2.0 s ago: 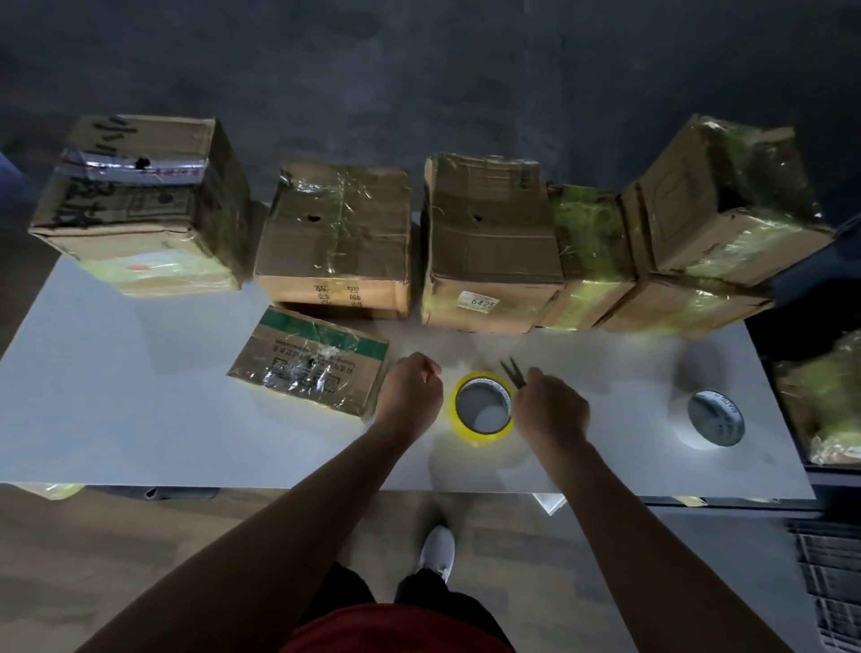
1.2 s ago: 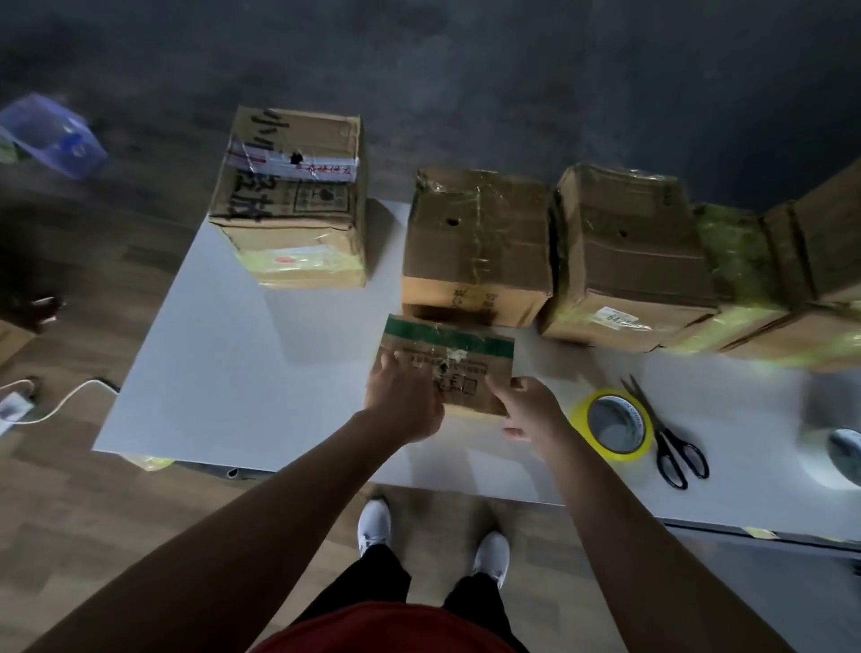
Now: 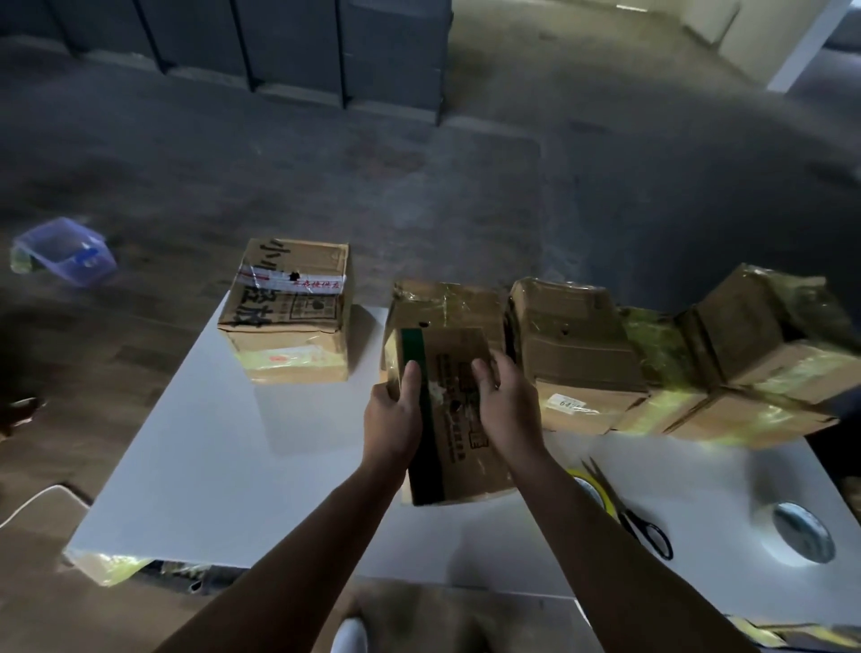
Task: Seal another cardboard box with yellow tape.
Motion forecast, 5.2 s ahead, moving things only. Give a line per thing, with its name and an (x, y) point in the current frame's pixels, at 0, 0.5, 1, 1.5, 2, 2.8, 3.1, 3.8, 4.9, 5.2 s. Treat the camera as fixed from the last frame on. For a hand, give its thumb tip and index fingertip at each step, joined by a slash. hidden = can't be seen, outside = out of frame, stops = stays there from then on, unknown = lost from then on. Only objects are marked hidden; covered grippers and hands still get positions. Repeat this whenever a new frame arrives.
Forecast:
small cardboard box with green stripe: (451, 415) (470, 385) (491, 373) (501, 381) (488, 368) (496, 370) (492, 369) (495, 370) (454, 364) (438, 351)
left hand: (410, 362)/(414, 385) (437, 336)/(442, 343) (469, 331)/(479, 347) (517, 345)/(487, 344) (499, 342)/(476, 345) (493, 344)/(475, 344) (478, 343)/(471, 341) (496, 349)/(478, 349) (442, 371)/(430, 358) (430, 372)/(394, 321)
right hand: (475, 359)/(484, 346) (477, 367)/(496, 334) (529, 334)/(502, 340) (508, 338)/(514, 349) (520, 347)/(510, 352) (507, 325)/(525, 322) (529, 327)/(515, 348) (521, 343)/(520, 366) (481, 357)/(474, 371) (474, 352)/(463, 370)

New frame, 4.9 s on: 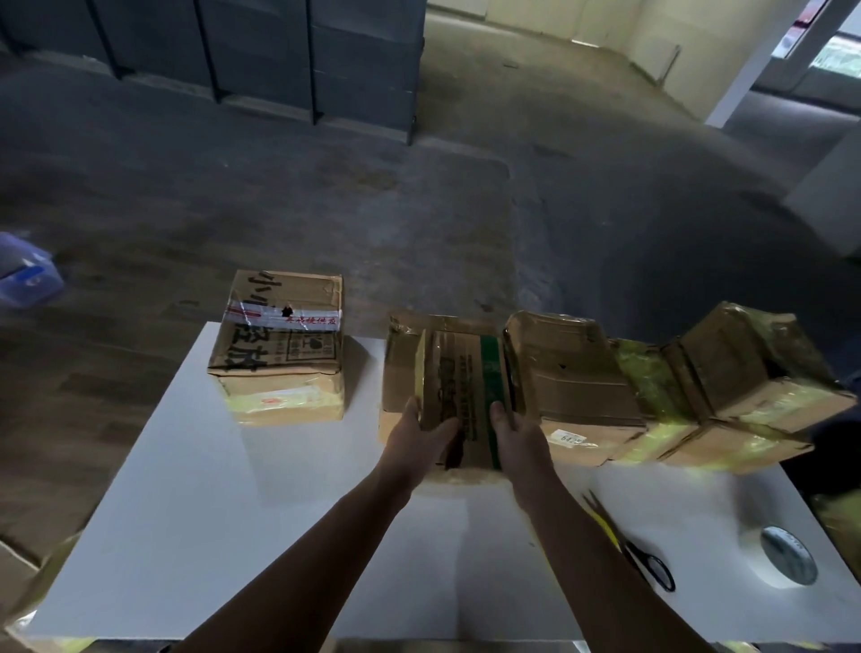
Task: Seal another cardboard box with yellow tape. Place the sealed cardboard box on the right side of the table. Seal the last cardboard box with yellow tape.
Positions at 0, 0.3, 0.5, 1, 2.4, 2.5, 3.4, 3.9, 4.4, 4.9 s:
small cardboard box with green stripe: (461, 403) (446, 390) (459, 381) (458, 386) (447, 348) stops
cardboard box with large black characters: (282, 342) (282, 342) (282, 342) (282, 342) (281, 337) (288, 338) (308, 443) (356, 545) (448, 546) (470, 526)
left hand: (458, 416)/(442, 400) (446, 418)/(406, 364) (423, 427)/(411, 368) (403, 401)/(441, 362) (278, 319)/(278, 307) (244, 326)/(242, 306) (287, 409)/(227, 367) (353, 512)/(281, 463) (457, 512)/(391, 456) (524, 499)/(515, 462)
right hand: (496, 400)/(485, 412) (489, 395)/(477, 413) (544, 363)/(490, 381) (524, 360)/(486, 381) (333, 331)/(330, 328) (318, 340)/(312, 325) (326, 406)/(346, 402) (412, 478)/(422, 484) (497, 483)/(506, 479) (561, 484)/(559, 489)

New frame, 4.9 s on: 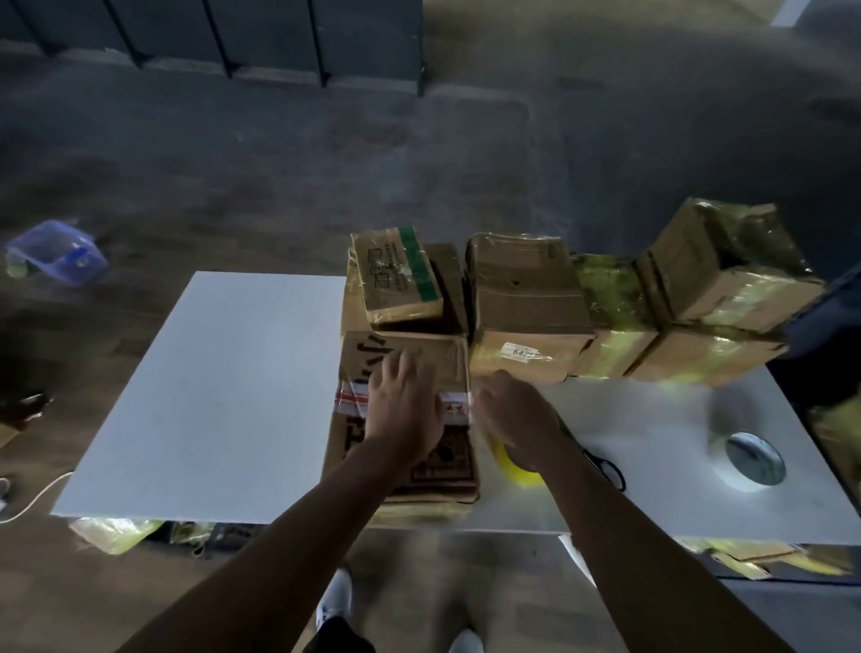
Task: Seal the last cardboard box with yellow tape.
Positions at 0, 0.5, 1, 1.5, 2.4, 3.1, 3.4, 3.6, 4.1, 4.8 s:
yellow tape roll: (519, 458) (526, 447) (504, 376) (418, 336) (373, 330) (396, 316) (393, 320) (394, 334) (408, 377) (389, 388)
left hand: (439, 394)/(435, 362) (468, 415)/(470, 411) (439, 365)/(451, 381) (411, 297)/(422, 333) (350, 281)/(371, 279) (362, 311)/(365, 323) (357, 328)/(371, 325) (344, 340)/(353, 345) (316, 375)/(308, 390) (336, 375)/(351, 405)
right hand: (488, 385)/(491, 391) (545, 443)/(562, 427) (531, 374)/(543, 364) (447, 347)/(451, 325) (395, 303)/(401, 302) (428, 294)/(414, 314) (416, 288)/(411, 319) (399, 299)/(408, 325) (383, 351)/(421, 365) (374, 351)/(405, 370)

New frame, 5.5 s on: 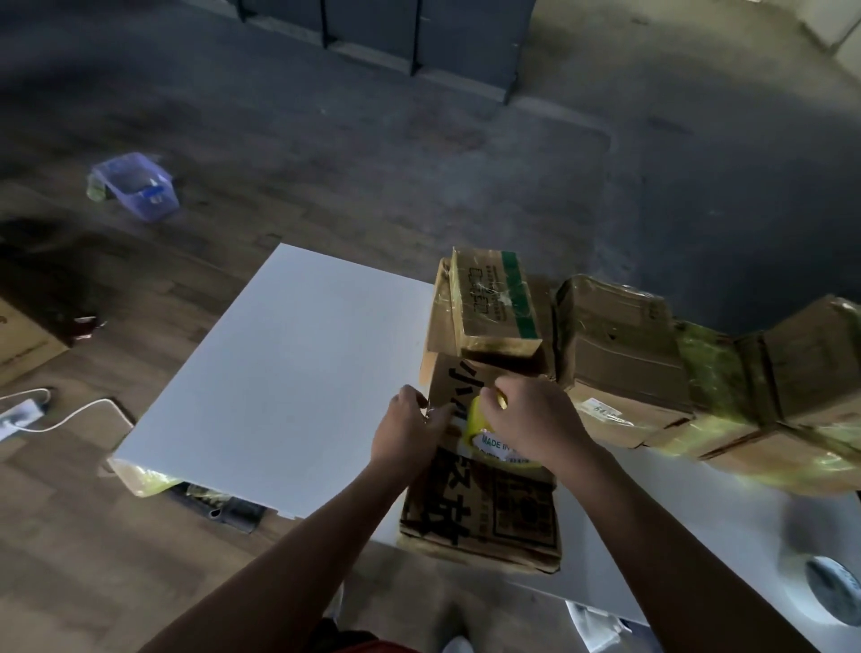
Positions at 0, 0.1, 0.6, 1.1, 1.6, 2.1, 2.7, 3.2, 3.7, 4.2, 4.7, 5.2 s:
cardboard box with large black characters: (486, 464) (488, 464) (483, 461) (496, 465) (501, 465) (486, 462) (492, 465) (482, 462) (456, 453) (385, 438) (360, 424) (355, 420)
yellow tape roll: (502, 434) (507, 432) (539, 432) (539, 435) (558, 441) (568, 441) (585, 478) (586, 479) (558, 452) (423, 384) (433, 398) (432, 401)
left hand: (449, 401)/(426, 406) (450, 403)/(426, 407) (441, 403)/(420, 398) (491, 468)/(479, 412) (520, 474)/(501, 411) (522, 485)/(500, 416) (515, 485)/(510, 429) (562, 554)/(562, 463) (499, 496)/(518, 423) (378, 420)/(391, 357) (339, 411)/(340, 359) (391, 434)/(378, 368)
right hand: (483, 383)/(504, 410) (484, 393)/(486, 402) (523, 396)/(550, 420) (547, 400)/(544, 419) (539, 393)/(550, 412) (561, 404)/(583, 439) (574, 442)/(597, 473) (576, 444)/(596, 469) (546, 406)/(575, 444) (443, 354)/(445, 386) (432, 347)/(452, 386) (438, 363)/(441, 393)

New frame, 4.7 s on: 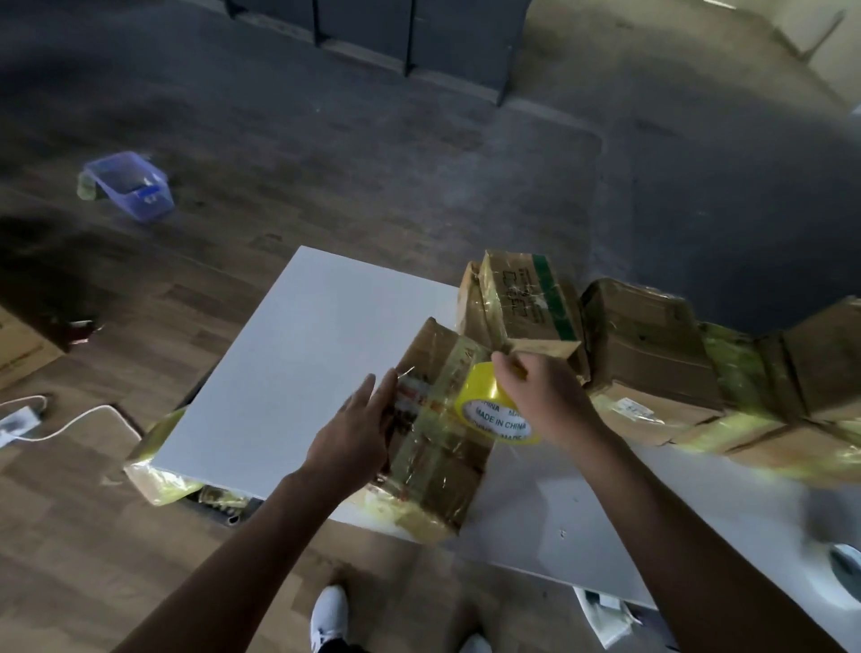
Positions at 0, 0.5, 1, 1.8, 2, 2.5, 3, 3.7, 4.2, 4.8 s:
cardboard box with large black characters: (424, 431) (418, 428) (427, 427) (406, 415) (393, 409) (418, 419) (401, 418) stops
yellow tape roll: (498, 404) (495, 407) (531, 466) (513, 414) (487, 386) (510, 422) (445, 388) (491, 400) (531, 446) (493, 443)
left hand: (394, 418)/(391, 366) (451, 440)/(430, 374) (503, 455)/(456, 371) (466, 425)/(452, 365) (434, 411)/(449, 347) (417, 411)/(433, 355) (425, 422)/(402, 355) (471, 431)/(436, 366) (471, 435)/(433, 371) (451, 425)/(438, 386)
right hand: (494, 354)/(517, 392) (501, 370)/(502, 399) (508, 417)/(533, 450) (506, 384)/(506, 391) (500, 357)/(511, 386) (494, 377)/(514, 407) (443, 360)/(458, 372) (478, 355)/(509, 377) (513, 414)/(542, 440) (483, 411)/(497, 435)

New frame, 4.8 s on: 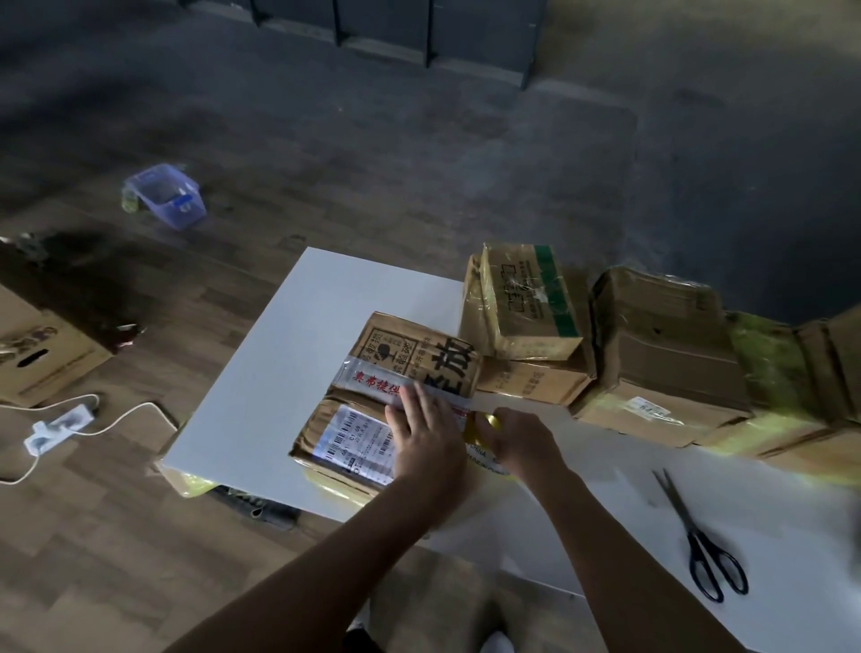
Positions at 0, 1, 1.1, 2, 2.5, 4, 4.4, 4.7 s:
cardboard box with large black characters: (390, 415) (414, 437) (416, 436) (421, 429) (418, 432) (398, 419) (397, 414) (391, 404)
yellow tape roll: (486, 442) (427, 385) (452, 391) (507, 401) (499, 402) (490, 452) (510, 493) (477, 466)
left hand: (438, 424)/(425, 384) (399, 422)/(380, 366) (405, 422)/(387, 366) (452, 428)/(422, 361) (485, 441)/(456, 378) (444, 451)/(445, 390) (435, 453)/(482, 411) (416, 452)/(473, 423)
right hand: (475, 409)/(491, 434) (415, 353)/(444, 380) (435, 352)/(474, 387) (496, 346)/(513, 381) (509, 361)/(507, 386) (494, 422)/(515, 443) (510, 460)/(513, 466) (484, 476)/(487, 470)

